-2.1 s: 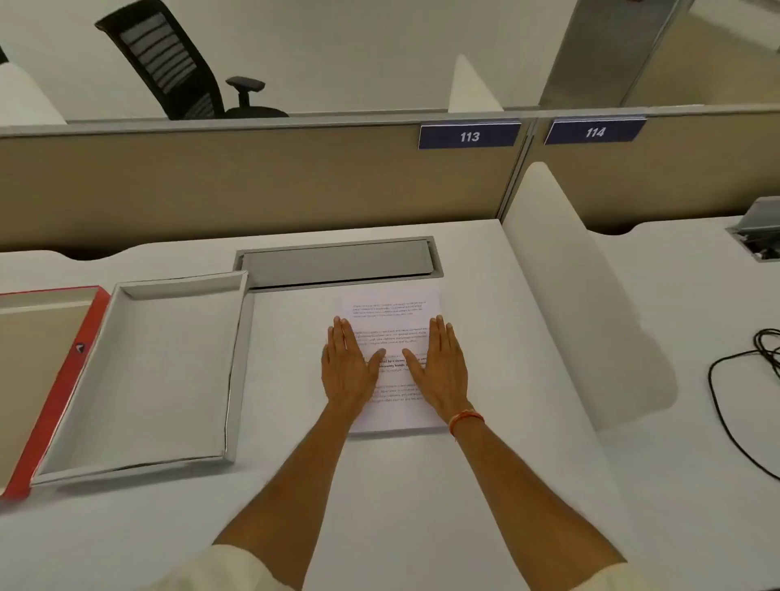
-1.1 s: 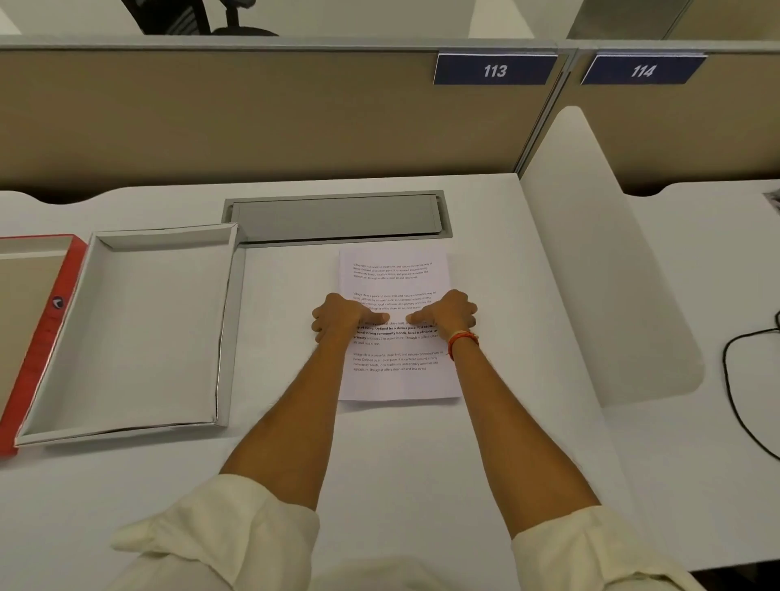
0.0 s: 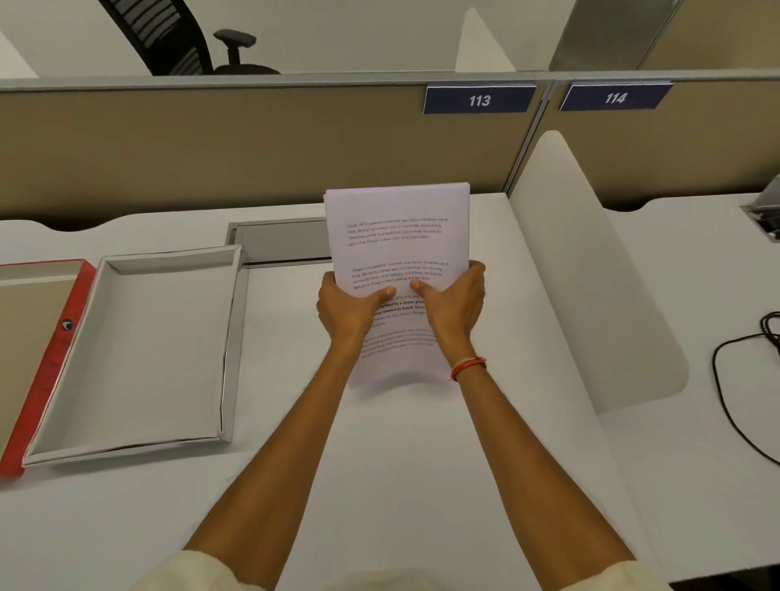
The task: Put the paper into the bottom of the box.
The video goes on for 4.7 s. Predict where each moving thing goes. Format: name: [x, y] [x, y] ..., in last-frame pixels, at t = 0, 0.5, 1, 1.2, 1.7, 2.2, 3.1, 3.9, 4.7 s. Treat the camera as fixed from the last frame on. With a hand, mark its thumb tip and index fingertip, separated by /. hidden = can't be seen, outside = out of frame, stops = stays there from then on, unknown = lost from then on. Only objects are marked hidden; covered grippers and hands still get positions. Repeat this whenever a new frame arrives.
stack of printed white paper: [400, 296] [400, 306] [398, 318] [395, 316] [392, 315] [387, 304] [265, 323] [126, 339] [141, 341]
left hand: [394, 284]/[352, 274] [387, 299]/[350, 282] [384, 313]/[341, 289] [380, 309]/[339, 288] [376, 310]/[333, 283] [371, 292]/[338, 279] [250, 306]/[220, 305] [110, 324]/[89, 319] [123, 331]/[109, 322]
right hand: [411, 280]/[457, 268] [408, 300]/[459, 289] [406, 314]/[459, 296] [407, 312]/[460, 297] [407, 314]/[460, 297] [397, 290]/[442, 284] [278, 306]/[327, 295] [134, 324]/[184, 309] [168, 329]/[177, 325]

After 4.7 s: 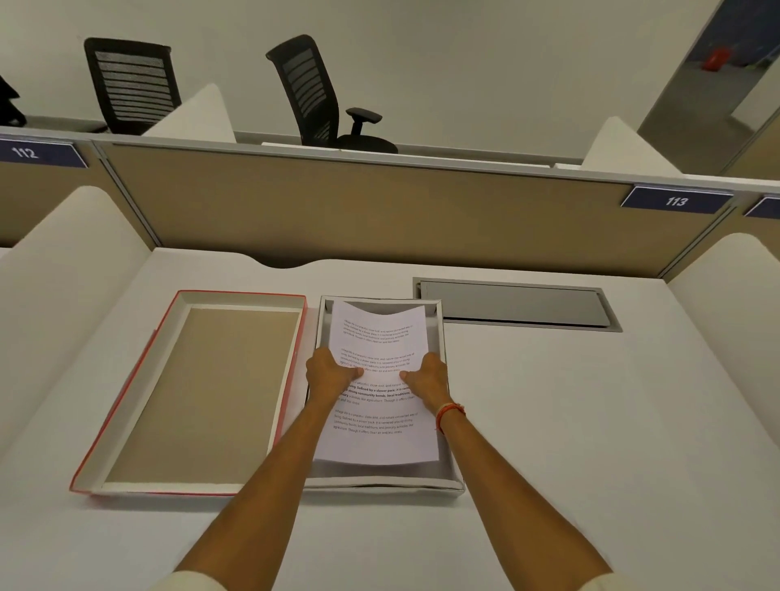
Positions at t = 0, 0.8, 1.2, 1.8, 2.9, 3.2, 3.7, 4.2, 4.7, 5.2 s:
left hand: [363, 369]/[345, 359] [362, 370]/[344, 361] [364, 375]/[343, 363] [363, 375]/[336, 365] [362, 374]/[336, 367] [365, 374]/[335, 366] [380, 388]/[362, 387] [389, 441]/[382, 427] [395, 463]/[393, 445] [395, 465]/[390, 448]
right hand: [402, 373]/[408, 370] [404, 374]/[415, 367] [405, 378]/[418, 370] [404, 379]/[420, 369] [402, 383]/[424, 369] [401, 384]/[424, 372] [402, 353]/[423, 333] [397, 327]/[391, 307] [396, 319]/[385, 317] [393, 315]/[377, 318]

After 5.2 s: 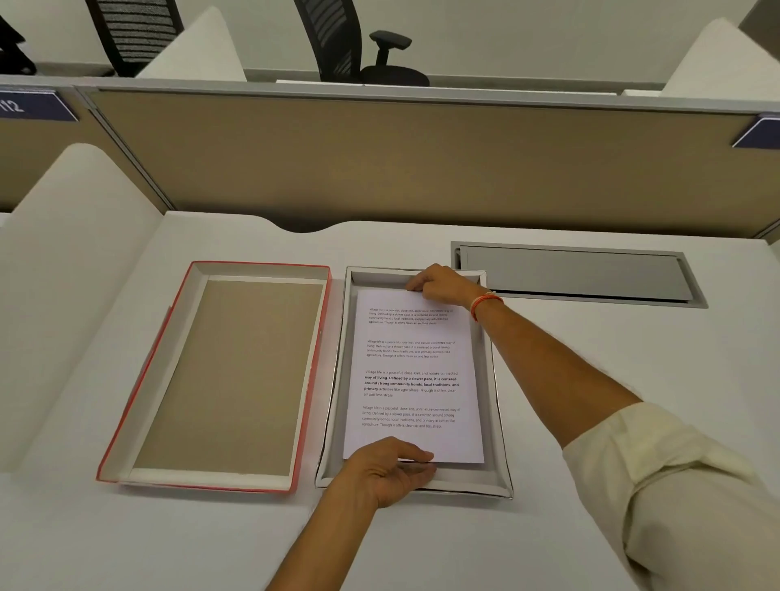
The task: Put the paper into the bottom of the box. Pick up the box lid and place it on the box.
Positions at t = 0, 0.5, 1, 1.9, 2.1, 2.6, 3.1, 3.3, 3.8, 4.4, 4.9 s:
red box lid: [232, 372] [232, 372] [232, 372] [232, 372] [232, 372] [236, 374] [239, 373] [240, 374] [225, 364] [226, 373] [214, 371]
left hand: [434, 471]/[428, 448] [434, 471]/[427, 449] [434, 470]/[427, 442] [311, 388]/[305, 376] [252, 367]/[232, 340] [169, 375]/[145, 343] [155, 392]/[141, 368] [146, 391]/[142, 370] [101, 368]/[107, 337] [120, 341]/[120, 324] [146, 328]/[127, 302]
right hand: [429, 291]/[411, 293] [427, 290]/[412, 293] [428, 291]/[411, 293] [377, 299]/[368, 275] [344, 322]/[338, 295] [295, 376]/[303, 342] [296, 391]/[300, 364] [301, 393]/[300, 366] [297, 375]/[302, 351] [152, 299]/[167, 321] [167, 287]/[182, 282]

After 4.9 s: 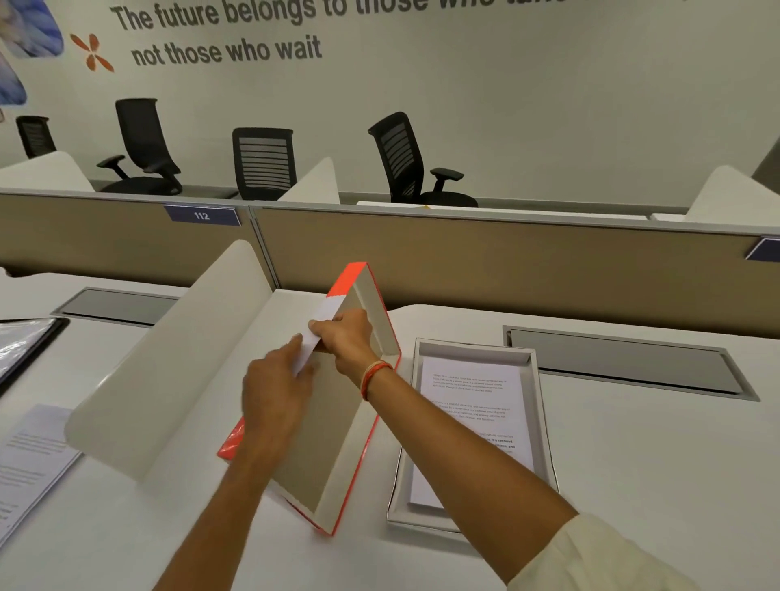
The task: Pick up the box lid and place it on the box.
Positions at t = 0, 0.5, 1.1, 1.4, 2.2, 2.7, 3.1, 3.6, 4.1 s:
red box lid: [325, 398] [366, 379] [440, 399] [475, 417] [476, 430] stops
left hand: [308, 350]/[294, 334] [313, 365]/[315, 370] [385, 379]/[402, 389] [412, 385]/[406, 369] [417, 406]/[402, 386] [419, 405]/[402, 384] [418, 404]/[403, 384] [462, 407]/[437, 372] [460, 414]/[435, 382]
right hand: [312, 329]/[318, 328] [384, 316]/[385, 319] [531, 340]/[514, 348] [565, 374]/[559, 366] [554, 401]/[555, 391] [551, 405]/[547, 396] [549, 404]/[544, 397] [504, 414]/[525, 385] [497, 423]/[522, 393]

